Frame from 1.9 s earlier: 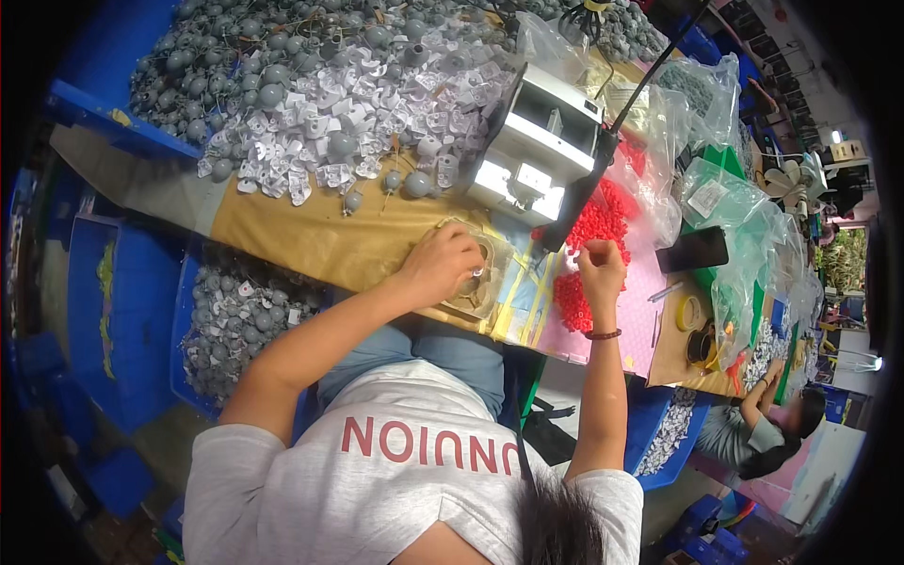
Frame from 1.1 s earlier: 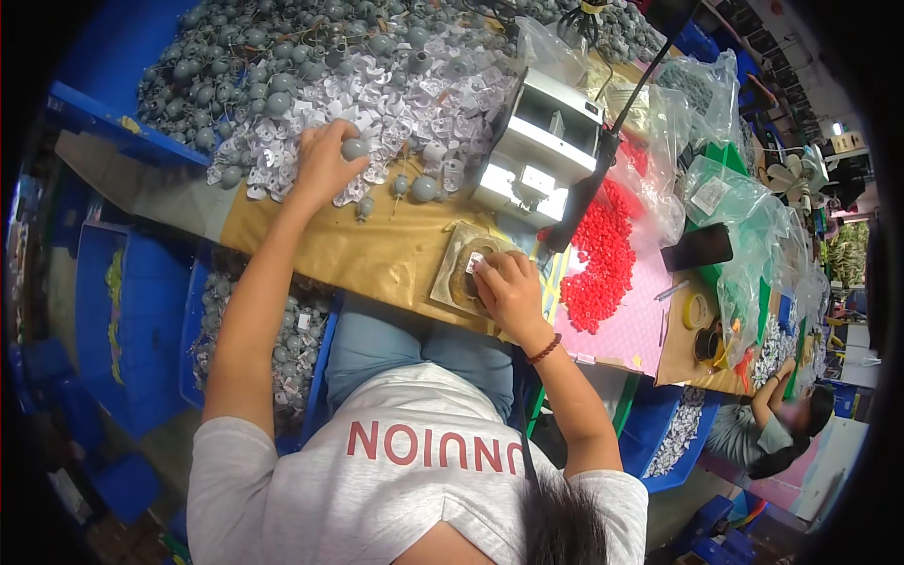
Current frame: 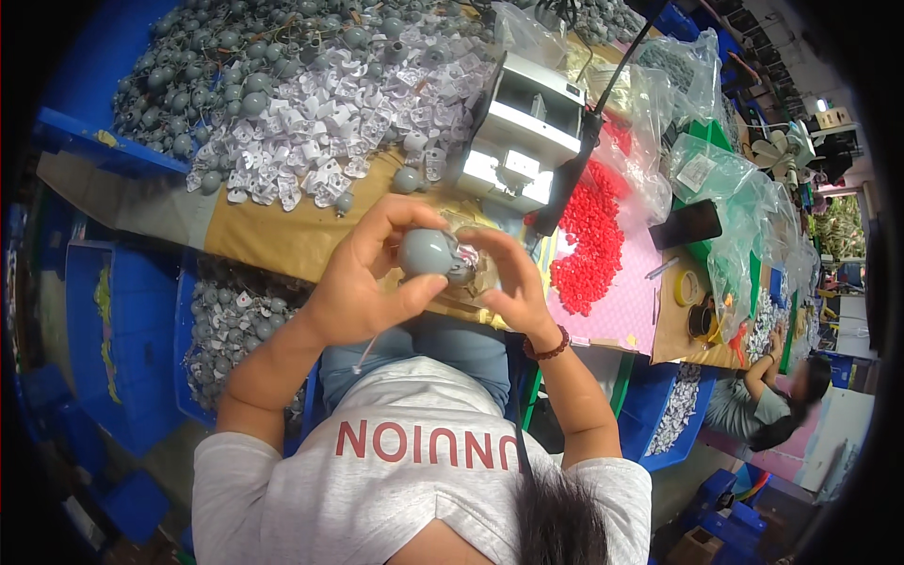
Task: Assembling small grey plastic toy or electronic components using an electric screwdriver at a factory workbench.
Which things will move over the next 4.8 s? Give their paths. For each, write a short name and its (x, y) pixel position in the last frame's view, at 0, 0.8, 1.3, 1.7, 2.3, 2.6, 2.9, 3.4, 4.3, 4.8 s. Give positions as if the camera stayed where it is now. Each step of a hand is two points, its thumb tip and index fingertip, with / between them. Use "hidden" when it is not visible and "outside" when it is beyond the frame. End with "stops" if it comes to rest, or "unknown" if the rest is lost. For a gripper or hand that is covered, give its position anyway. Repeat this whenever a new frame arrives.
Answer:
black electric screwdriver: (568, 175) (568, 175) (568, 175) (568, 175) (568, 175) (568, 175) (568, 175) (568, 175) (610, 119) (556, 182)
grey ball component with string: (428, 253) (432, 294) (476, 272) (509, 256) (479, 245) (474, 249) (471, 244) (479, 242) (475, 249) (473, 247)
left hand: (435, 285)/(435, 220) (436, 306)/(440, 281) (451, 288)/(463, 254) (452, 285)/(466, 256) (453, 282)/(467, 258) (452, 277)/(460, 260) (451, 276)/(458, 261) (462, 262)/(468, 242) stops
right hand: (469, 295)/(475, 239) (475, 272)/(468, 262) (485, 279)/(474, 257) (504, 270)/(503, 244) (490, 248)/(494, 234) (477, 258)/(480, 244) (470, 258)/(480, 243) (472, 253)/(489, 231) (550, 116)/(581, 94) (496, 196)/(506, 180)

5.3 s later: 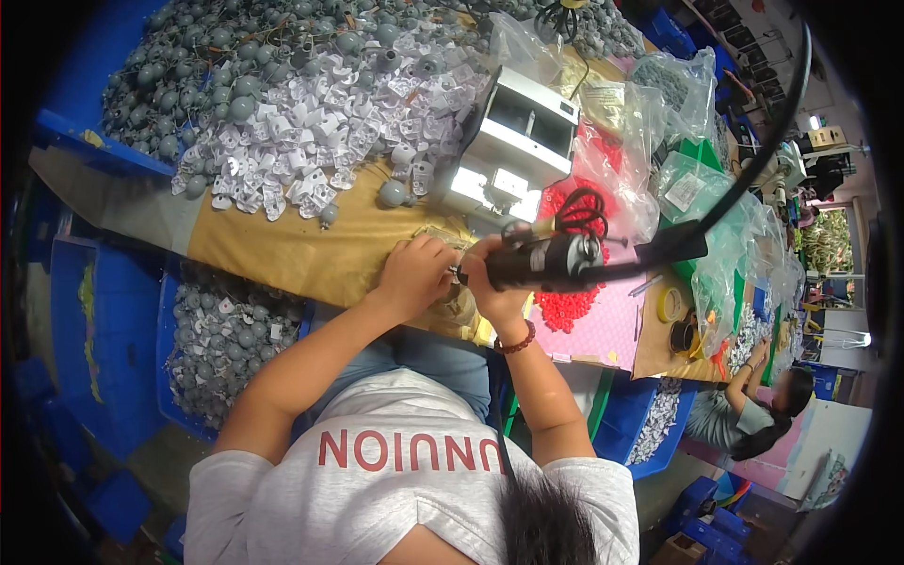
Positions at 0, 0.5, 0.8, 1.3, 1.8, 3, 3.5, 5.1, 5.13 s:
black electric screwdriver: (534, 263) (527, 275) (520, 255) (565, 206) (555, 191) stops
left hand: (444, 278)/(453, 262) (442, 277)/(450, 261) (442, 276)/(450, 257) (447, 280)/(451, 258) (446, 281)/(447, 259) (195, 276)/(180, 268) (358, 193)/(362, 177) (404, 225)/(412, 195) (400, 219)/(408, 190)
right hand: (466, 258)/(476, 253) (458, 263)/(465, 259) (459, 258)/(467, 250) (550, 235)/(572, 223) (466, 238)/(466, 235) (550, 253)/(548, 241) (563, 250)/(562, 244) (450, 289)/(449, 276) (450, 288)/(449, 275)

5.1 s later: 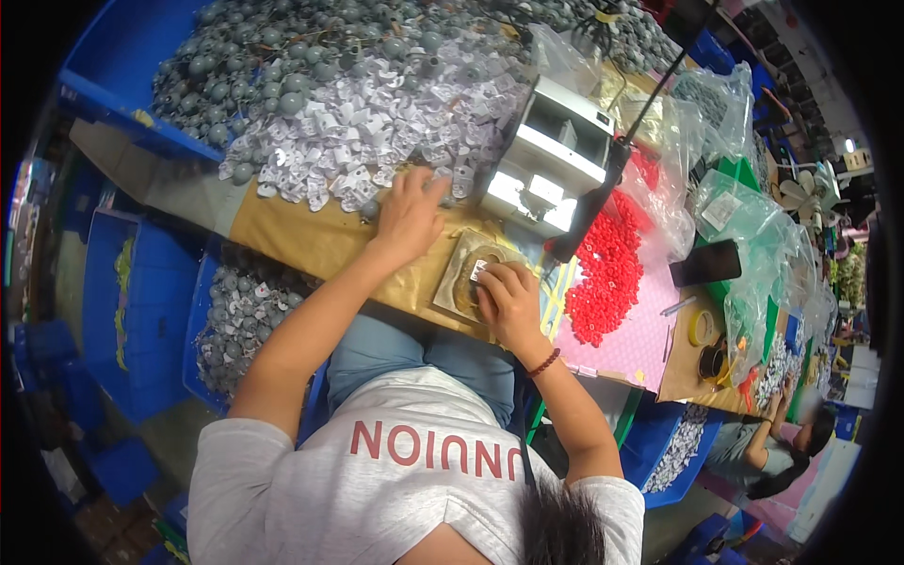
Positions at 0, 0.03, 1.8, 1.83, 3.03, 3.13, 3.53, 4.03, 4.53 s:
black electric screwdriver: (590, 202) (590, 202) (590, 202) (590, 202) (590, 202) (590, 202) (593, 200) (616, 145) (615, 184)
grey ball component with string: (444, 195) (441, 194) (517, 288) (526, 284) (491, 261) stops
left hand: (440, 225)/(449, 196) (436, 219)/(445, 191) (461, 296)/(483, 273) (461, 296)/(483, 273) (471, 283)/(480, 266) stops
right hand: (481, 290)/(480, 276) (481, 289)/(481, 275) (520, 299)/(520, 274) (522, 302)/(523, 276) (486, 274)/(498, 248) (492, 269)/(505, 243) (583, 202)/(602, 193) (567, 135)/(593, 129) (554, 183)/(576, 164)

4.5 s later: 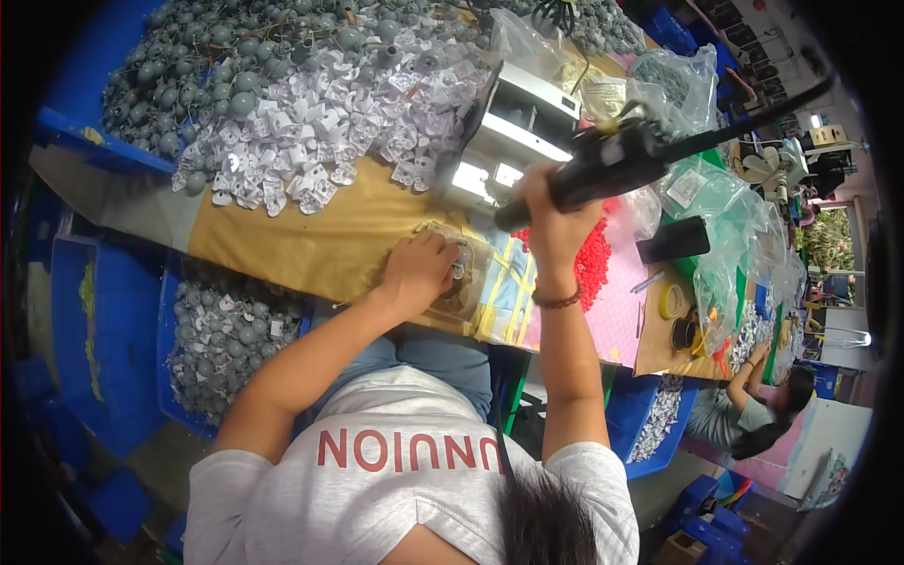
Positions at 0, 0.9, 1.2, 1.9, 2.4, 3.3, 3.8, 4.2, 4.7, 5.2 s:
black electric screwdriver: (590, 175) (554, 177) (540, 207) (537, 264) (521, 177) (661, 125) (575, 220) (558, 190) stops
grey ball component with string: (460, 258) (460, 258) hidden hidden hidden hidden (445, 247) (461, 275) (404, 288) hidden
left hand: (445, 273)/(454, 255) (447, 275)/(454, 255) (449, 273)/(452, 256) (448, 272)/(452, 257) (451, 284)/(463, 266) (449, 280)/(465, 268) (431, 262)/(437, 238) (452, 292)/(456, 267) (392, 305)/(391, 277) (192, 346)/(181, 325)
right hand: (527, 176)/(549, 155) (498, 186)/(529, 156) (478, 221)/(514, 179) (469, 258)/(478, 251) (461, 178)/(471, 172) (594, 88)/(613, 92) (560, 215)/(582, 203) (479, 259)/(474, 256) (434, 238)/(424, 245) (532, 249)/(523, 243)

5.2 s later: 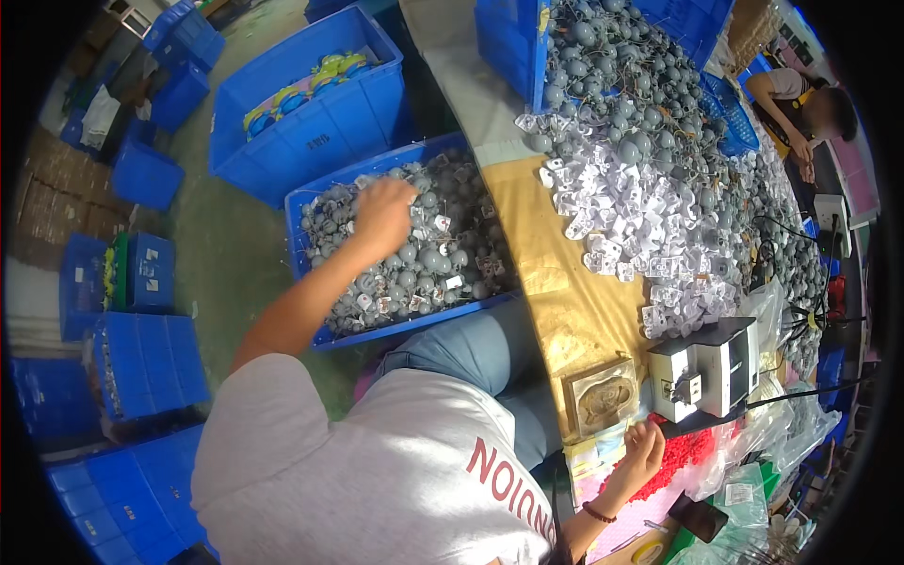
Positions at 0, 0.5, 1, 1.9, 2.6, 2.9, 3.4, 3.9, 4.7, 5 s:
grey ball component with string: hidden hidden hidden (727, 271) (735, 276) (738, 278) (694, 354) (583, 397) (644, 446) (625, 441)
left hand: (405, 215)/(419, 195) (598, 307)/(613, 294) (612, 288)/(620, 283) (596, 409)/(615, 411) (715, 282)/(731, 285) (721, 282)/(740, 270) (686, 371)/(700, 348) (580, 407)/(588, 403) (584, 394)/(609, 394) (591, 394)/(612, 394)
right hand: (653, 437)/(651, 428) (645, 460)/(651, 456) (644, 456)/(649, 454) (620, 434)/(625, 432) (596, 407)/(610, 399) (616, 410)/(632, 407) (666, 413)/(668, 396) (606, 412)/(614, 400) (617, 441)/(636, 429) (610, 437)/(627, 428)

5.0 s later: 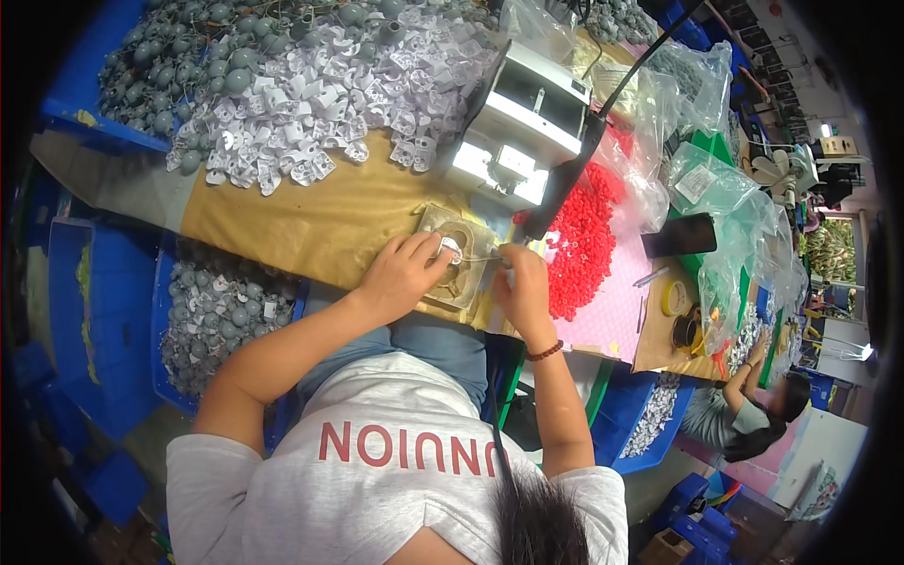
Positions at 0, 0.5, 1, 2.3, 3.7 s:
black electric screwdriver: (565, 178) (565, 178) (565, 178) (615, 123) (543, 261)
grey ball component with string: (506, 273) (500, 241) (458, 243) (458, 250) hidden
left hand: (429, 272)/(446, 251) (430, 272)/(447, 252) (427, 274)/(439, 259) (444, 260)/(456, 238) (444, 261)/(458, 240)
right hand: (501, 274)/(503, 254) (506, 235)/(502, 225) (458, 251)/(468, 245) (546, 115)/(592, 92) (454, 257)/(478, 227)

